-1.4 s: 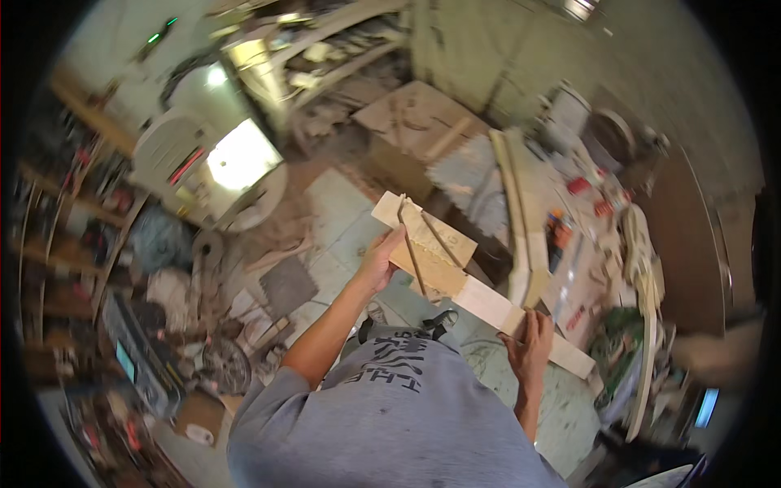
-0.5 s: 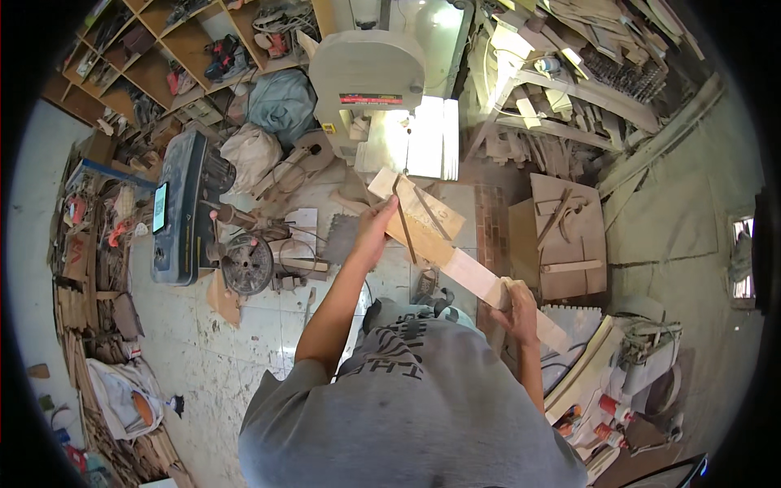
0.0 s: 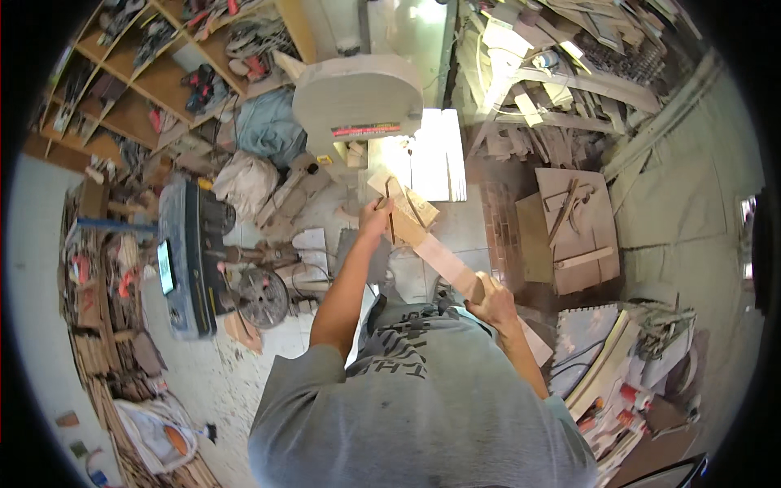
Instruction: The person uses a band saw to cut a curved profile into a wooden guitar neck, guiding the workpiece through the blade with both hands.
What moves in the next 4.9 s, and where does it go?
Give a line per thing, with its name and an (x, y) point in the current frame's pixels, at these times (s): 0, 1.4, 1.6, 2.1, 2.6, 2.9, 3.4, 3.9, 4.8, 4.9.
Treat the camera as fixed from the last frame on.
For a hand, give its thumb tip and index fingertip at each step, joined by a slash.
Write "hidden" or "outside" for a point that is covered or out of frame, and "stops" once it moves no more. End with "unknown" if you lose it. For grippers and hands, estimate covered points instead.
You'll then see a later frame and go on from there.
wooden guitar neck blank: (439, 256) (416, 236) (416, 233) (417, 235) (417, 233) (417, 230) (416, 228) (416, 223) stops
left hand: (392, 200)/(392, 203) (391, 182)/(383, 162) (391, 179)/(384, 160) (394, 181)/(385, 163) (394, 179)/(386, 159) stops
right hand: (468, 301)/(479, 274) (431, 298)/(451, 279) (430, 296)/(451, 277) (430, 296)/(452, 278) (431, 294)/(453, 275) (429, 293)/(451, 274) (429, 289)/(450, 271) (430, 284)/(450, 267) stops

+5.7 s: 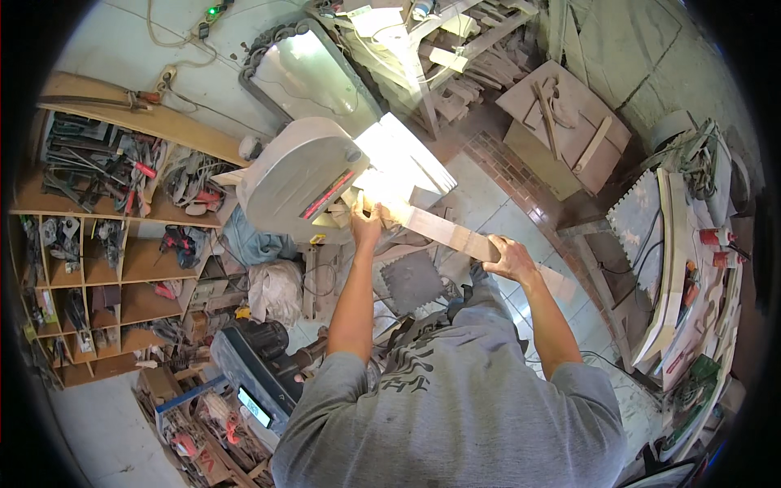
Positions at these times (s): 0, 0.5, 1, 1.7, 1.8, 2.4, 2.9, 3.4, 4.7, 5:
wooden guitar neck blank: (436, 228) (431, 226) (424, 228) (423, 228) (422, 226) (417, 221) (411, 217) (407, 214) (399, 210) (404, 222)
left hand: (379, 203)/(361, 195) (375, 199)/(359, 188) (377, 204)/(352, 189) (384, 207)/(352, 189) (384, 206)/(352, 189) (388, 212)/(357, 188) (388, 211)/(349, 187) (390, 212)/(348, 190) (385, 210)/(344, 189) (381, 214)/(346, 205)
right hand: (486, 266)/(490, 238) (478, 266)/(484, 236) (468, 270)/(477, 241) (459, 269)/(469, 241) (457, 269)/(469, 240) (451, 264)/(463, 234) (446, 260)/(458, 233) (439, 258)/(451, 230) (428, 253)/(441, 224) (436, 263)/(447, 234)

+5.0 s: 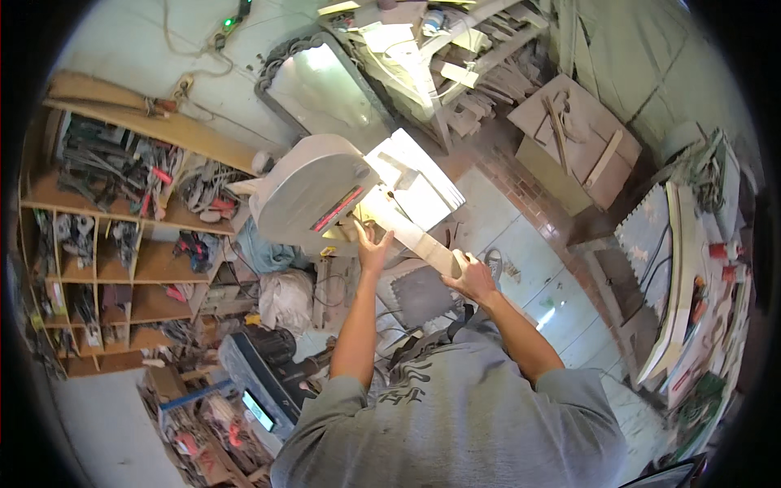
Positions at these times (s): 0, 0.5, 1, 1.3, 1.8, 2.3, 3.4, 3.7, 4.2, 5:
wooden guitar neck blank: (412, 237) (446, 274) (445, 300) (433, 342) (423, 360) (438, 308) (490, 193) (486, 184) (478, 179) (473, 175)
small wood offcut: (393, 170) (393, 170) (393, 170) (394, 167) (446, 151) hidden hidden hidden hidden hidden
left hand: (391, 228)/(357, 219) (431, 260)/(444, 257) (438, 297)/(444, 286) (434, 338)/(427, 333) (428, 349)/(425, 348) (450, 303)/(444, 297) (447, 231)/(431, 235) (441, 217)/(425, 223) (433, 210)/(417, 217) (431, 206)/(417, 214)
right hand: (443, 278)/(455, 250) (492, 305)/(496, 276) (453, 172)/(443, 166) (400, 171)/(390, 166) (440, 136)/(442, 134) (520, 253)/(508, 232) (543, 179)/(527, 163) (537, 172)/(520, 157) (528, 166)/(510, 150) (523, 160)/(509, 147)

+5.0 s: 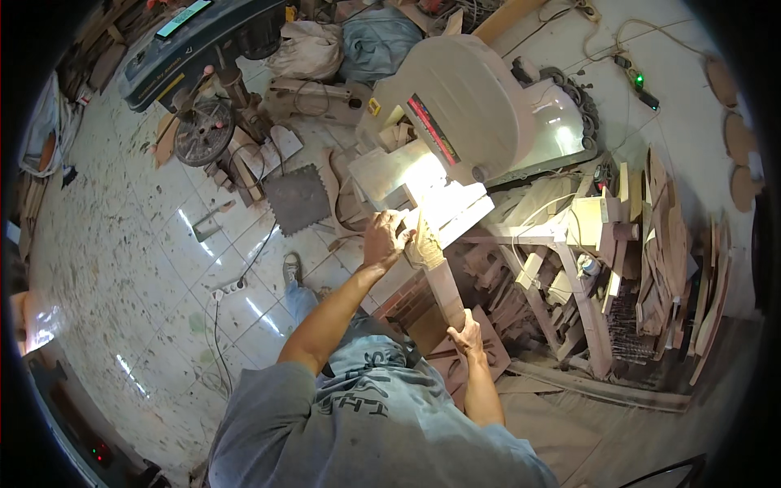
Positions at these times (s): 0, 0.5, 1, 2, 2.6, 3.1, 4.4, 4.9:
wooden guitar neck blank: (439, 277) (440, 276) (442, 274) (443, 271) (444, 269) (444, 267) stops

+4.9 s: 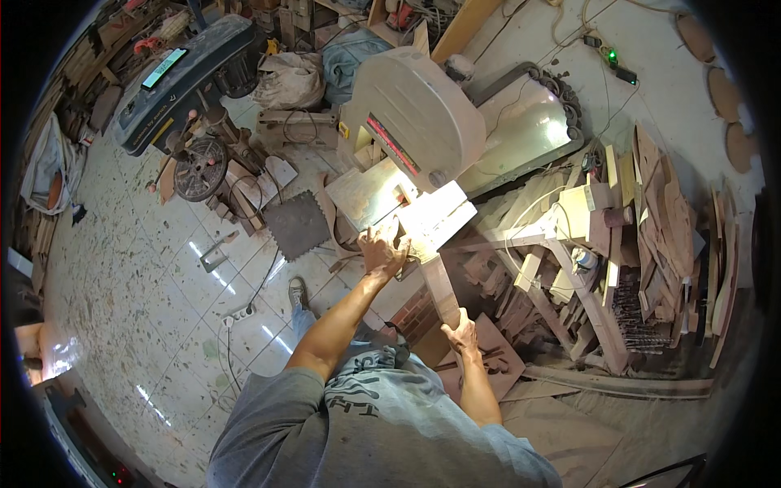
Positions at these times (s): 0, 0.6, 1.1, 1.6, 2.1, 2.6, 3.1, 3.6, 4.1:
wooden guitar neck blank: (433, 271) (438, 265) (422, 282) (393, 288) (382, 289) (384, 286) stops
left hand: (409, 241)/(393, 217) (408, 245)/(397, 227) (389, 243)/(382, 228) (376, 230)/(372, 213) (376, 224)/(374, 209) (376, 224)/(377, 207) stops
right hand: (443, 325)/(456, 311) (445, 319)/(460, 306) (428, 342)/(442, 329) (380, 347)/(398, 343) (361, 340)/(385, 338) stops

